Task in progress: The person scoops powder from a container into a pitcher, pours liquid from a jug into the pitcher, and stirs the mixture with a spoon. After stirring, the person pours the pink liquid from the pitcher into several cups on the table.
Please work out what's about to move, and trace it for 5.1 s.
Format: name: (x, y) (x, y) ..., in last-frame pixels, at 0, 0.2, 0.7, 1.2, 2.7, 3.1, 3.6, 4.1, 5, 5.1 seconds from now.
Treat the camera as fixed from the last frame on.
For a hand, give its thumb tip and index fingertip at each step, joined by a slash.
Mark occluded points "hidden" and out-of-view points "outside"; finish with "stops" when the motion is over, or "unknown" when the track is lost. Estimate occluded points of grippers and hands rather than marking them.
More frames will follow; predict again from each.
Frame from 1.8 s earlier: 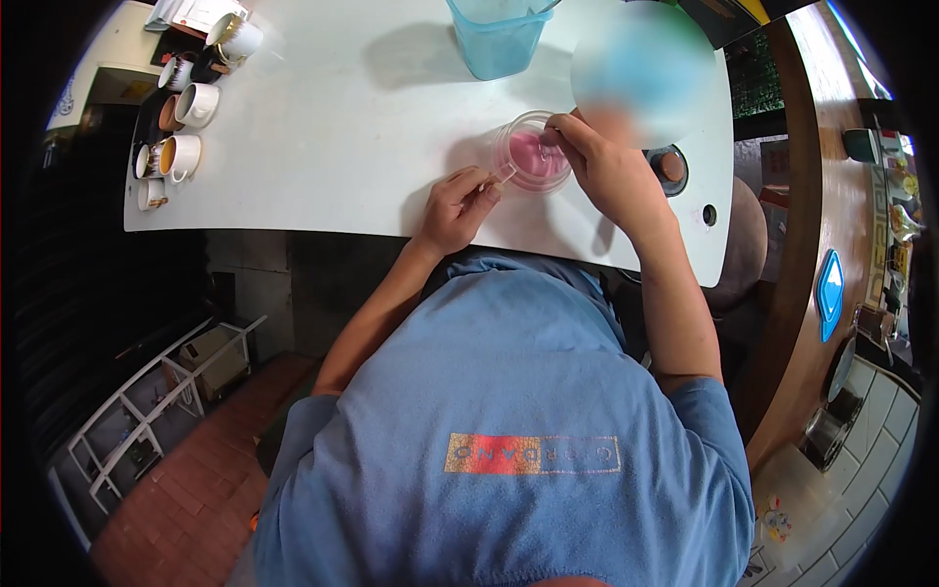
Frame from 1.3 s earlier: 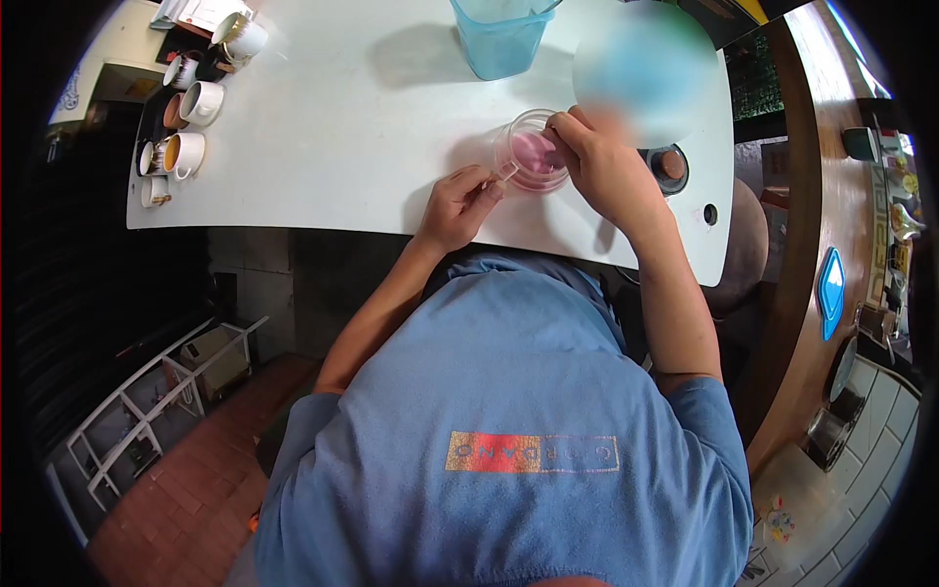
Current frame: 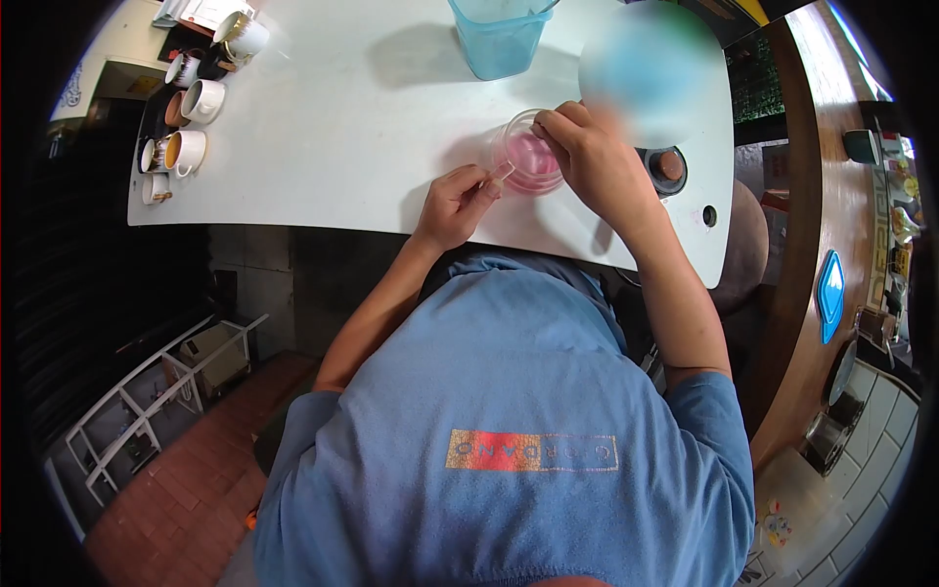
long metal spoon: (550, 7) (550, 7) (550, 7) (550, 7) (742, 10) (760, 73) (759, 78) (758, 84) (684, 154) (653, 181)
right hand: (555, 138)/(547, 126) (548, 148)/(539, 137) (548, 129)/(540, 120) (561, 114)/(554, 84) (806, 31)/(780, 17) (744, 66)/(736, 58) (687, 56)/(679, 54) (746, 70)/(736, 73) (761, 194)/(738, 177) (725, 224)/(709, 200)

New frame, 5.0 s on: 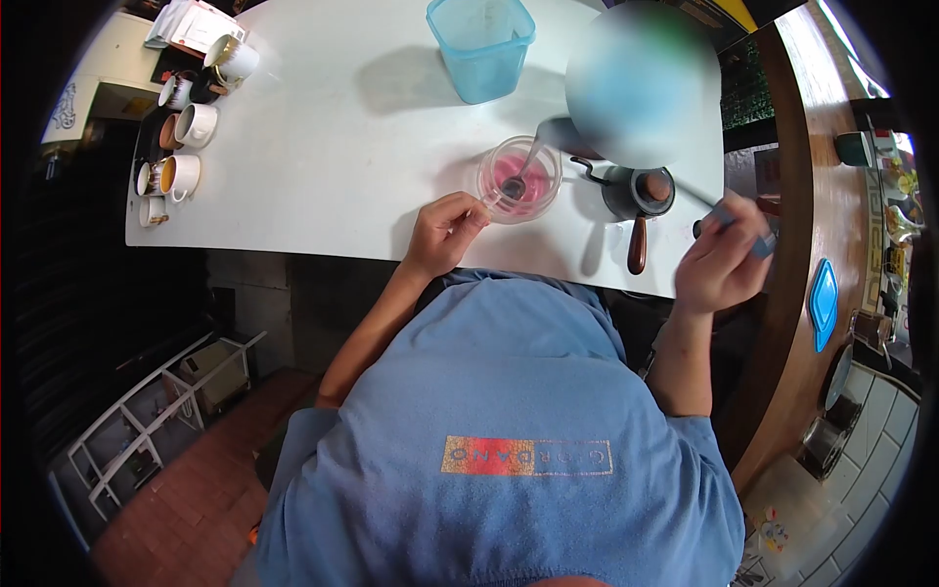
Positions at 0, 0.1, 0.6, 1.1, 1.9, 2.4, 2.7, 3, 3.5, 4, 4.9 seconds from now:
long metal spoon: (668, 179) (635, 210) (734, 95) (733, 107) (730, 127) (690, 220) (731, 116) (732, 111) (733, 104) (734, 98) (669, 230)
right hand: (746, 218)/(723, 200) (707, 252)/(691, 227) (728, 95)/(719, 87) (671, 77)/(667, 80) (808, 163)/(783, 142) (715, 279)/(716, 253) (764, 142)/(757, 123) (681, 72)/(676, 78) (677, 71)/(672, 84) (758, 95)/(743, 90) (710, 282)/(705, 252)

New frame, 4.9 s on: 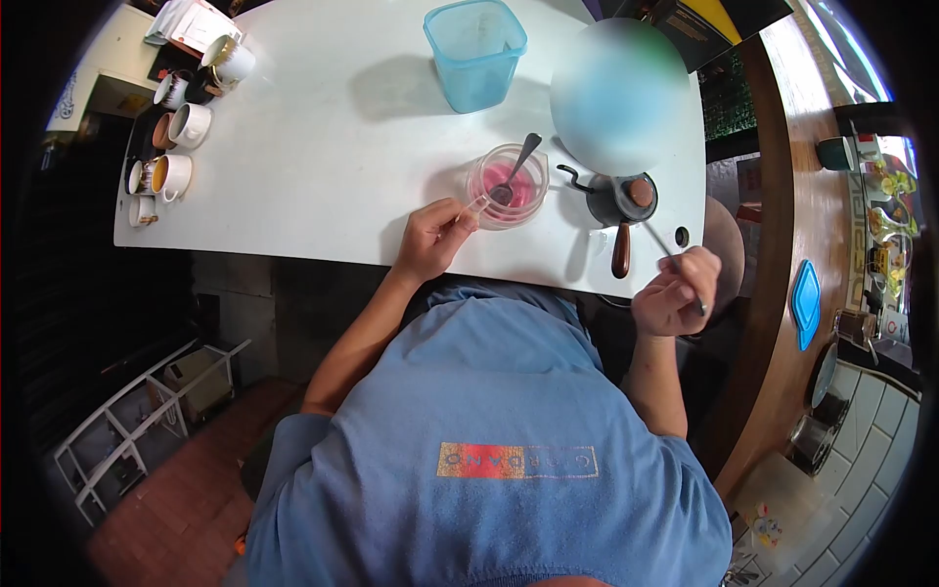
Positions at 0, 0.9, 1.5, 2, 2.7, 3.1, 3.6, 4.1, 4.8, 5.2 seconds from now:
long metal spoon: (653, 232) (655, 154) (654, 116) stops
black gooseneck kettle with wooden handle: (622, 198) (622, 198) (622, 197) (637, 183) (634, 163) (629, 165) (629, 175) (637, 174) (653, 165) (647, 176)
right hand: (693, 280)/(688, 252) (668, 105)/(673, 96) (615, 233)/(599, 241) (641, 230)/(624, 243) (635, 214)/(621, 222) (627, 219)/(616, 223) (629, 231)/(617, 237) (635, 231)/(624, 235) (652, 220)/(638, 225) (647, 232)/(635, 238)

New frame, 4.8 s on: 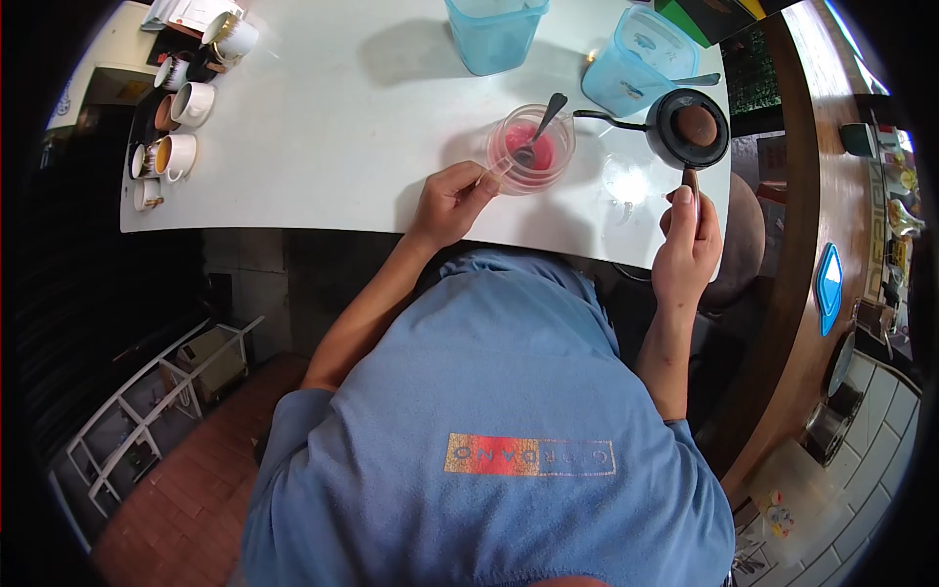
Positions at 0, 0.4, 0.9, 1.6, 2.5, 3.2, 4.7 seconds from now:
clear plastic pitcher: (530, 148) (528, 148) (530, 148) (531, 149) (530, 149) (531, 149) (517, 236)
small metal spoon: (540, 128) (540, 128) (540, 128) (540, 128) (540, 128) (540, 128) (539, 256)
black gooseneck kettle with wooden handle: (687, 131) (680, 142) (671, 147) (687, 128) (669, 150) (656, 162) (659, 162)
left hand: (495, 180)/(491, 187) (491, 177)/(491, 189) (493, 178)/(493, 188) (494, 180)/(494, 187) (494, 179)/(494, 187) (492, 176)/(497, 187) (470, 249)/(462, 265)
right hand: (684, 188)/(669, 193) (680, 200)/(666, 206) (672, 207)/(659, 211) (687, 188)/(674, 190) (682, 198)/(659, 206) (668, 201)/(646, 209) (551, 263)/(566, 248)

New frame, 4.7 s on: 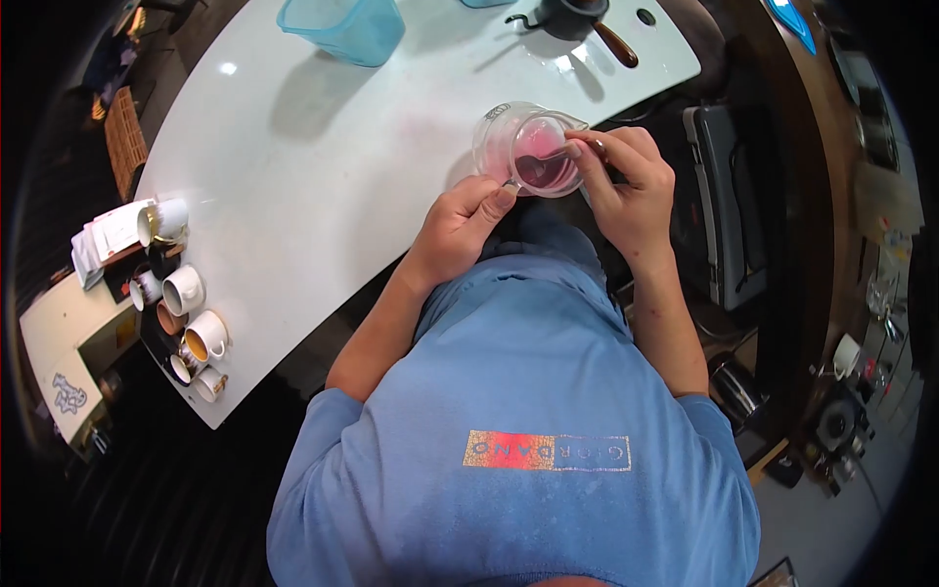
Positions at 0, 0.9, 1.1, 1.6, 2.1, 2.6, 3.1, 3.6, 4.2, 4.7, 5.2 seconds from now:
clear plastic pitcher: (528, 150) (713, 243) (733, 260) (717, 228) (727, 231) (727, 256) (740, 274) (763, 283) (798, 339) (802, 351) (802, 347)
small metal spoon: (558, 153) (719, 231) (725, 245) (705, 232) (717, 224) (729, 250) (746, 271) (753, 285) (780, 322) (786, 333) (783, 330)
left hand: (503, 189)/(506, 208) (699, 266)/(679, 271) (719, 275)/(699, 287) (699, 244)/(679, 254) (707, 234)/(690, 245) (708, 250)/(689, 260) (726, 267)/(696, 272) (753, 276)/(726, 283) (795, 333)/(771, 335) (797, 348)/(779, 351) (798, 345)/(779, 347)
right hand: (573, 147)/(574, 126) (751, 255)/(751, 251) (760, 272)/(766, 265) (751, 252)/(753, 247) (751, 258)/(754, 252) (763, 281)/(767, 276) (773, 300)/(778, 293) (788, 311)/(797, 300) (844, 425)/(850, 431) (837, 428)/(851, 439) (837, 430)/(849, 442)

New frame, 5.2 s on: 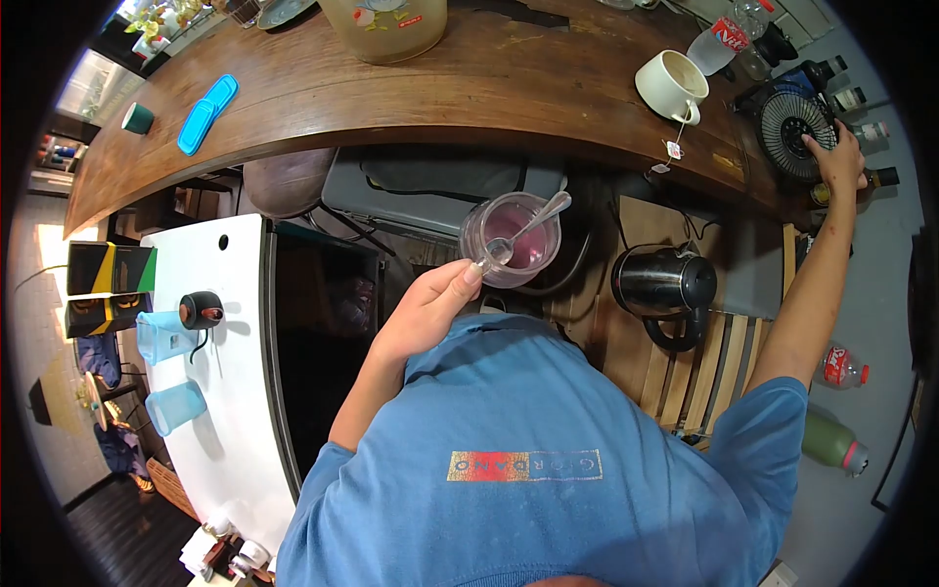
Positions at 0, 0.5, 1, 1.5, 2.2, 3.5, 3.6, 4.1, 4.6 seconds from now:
clear plastic pitcher: (511, 238) (508, 240) (505, 242) (497, 247) (346, 263) (215, 377) (216, 384) (220, 399) (225, 414)
small metal spoon: (531, 225) (529, 225) (524, 228) (514, 232) (355, 243) (210, 374) (203, 379) (202, 401) (212, 405)
left hand: (475, 265)/(471, 294) (470, 264)/(471, 294) (468, 268)/(468, 298) (461, 273)/(463, 302) (324, 303)/(345, 325) (217, 402)/(243, 399) (218, 408)/(242, 402) unknown
right hand: (811, 133)/(837, 115) (809, 134)/(837, 117) (809, 133)/(836, 118) (807, 131)/(838, 119) (384, 228)/(385, 187) (213, 371)/(207, 368) (208, 374)/(201, 373) (207, 395)/(199, 397) (215, 404)/(209, 399)

